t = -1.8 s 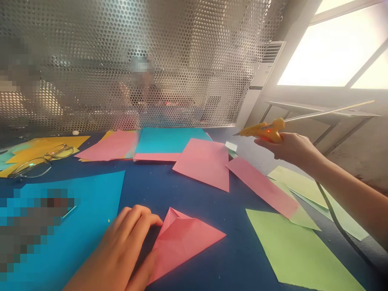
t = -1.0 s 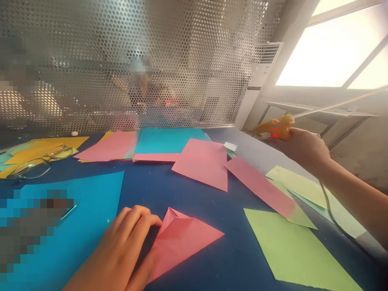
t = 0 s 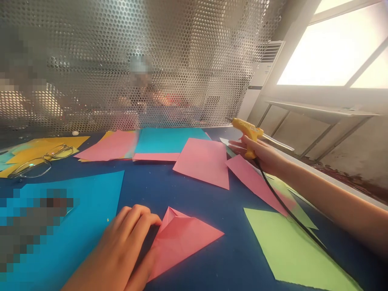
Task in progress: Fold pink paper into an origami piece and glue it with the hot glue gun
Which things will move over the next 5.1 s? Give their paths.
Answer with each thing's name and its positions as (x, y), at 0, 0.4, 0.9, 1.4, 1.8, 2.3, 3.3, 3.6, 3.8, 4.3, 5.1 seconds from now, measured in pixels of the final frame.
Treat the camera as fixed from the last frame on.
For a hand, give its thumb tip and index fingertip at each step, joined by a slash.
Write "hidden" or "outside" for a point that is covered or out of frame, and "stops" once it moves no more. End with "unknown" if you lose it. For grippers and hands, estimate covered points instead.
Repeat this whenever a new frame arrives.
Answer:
yellow hot glue gun: (249, 133) (262, 131) (238, 159) (211, 206) (209, 210) (218, 214) (227, 199) (224, 211) (223, 213) (222, 211) (214, 217)
right hand: (239, 134)/(235, 134) (250, 133)/(249, 133) (224, 167)/(222, 167) (209, 204)/(222, 206) (206, 205)/(220, 205) (213, 202)/(228, 205) (222, 183)/(239, 193) (215, 190)/(231, 202) (214, 191)/(230, 203) (214, 191)/(234, 202) (209, 198)/(230, 210)

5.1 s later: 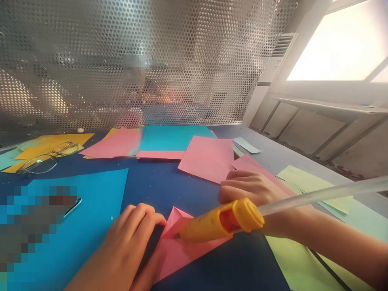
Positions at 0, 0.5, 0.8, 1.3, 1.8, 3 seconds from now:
yellow hot glue gun: (222, 221) (226, 221) (226, 221) (229, 210) (233, 225) (225, 220)
right hand: (217, 201)/(241, 214) (220, 202)/(240, 210) (223, 200)/(240, 210) (225, 195)/(241, 207) (225, 198)/(246, 210) (220, 197)/(237, 211)

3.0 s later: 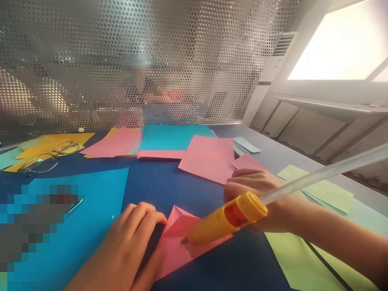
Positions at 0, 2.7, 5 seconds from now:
yellow hot glue gun: (227, 219) hidden (291, 162)
folded pink origami piece: (185, 238) (190, 246) (184, 231)
left hand: (171, 246)/(170, 223) (168, 248)/(175, 249) (176, 273)/(191, 250)

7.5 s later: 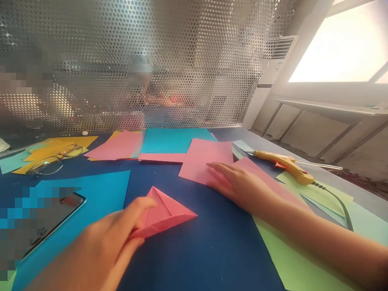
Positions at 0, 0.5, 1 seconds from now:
right hand: (207, 180)/(205, 165) (207, 181)/(204, 168) (206, 183)/(204, 174)

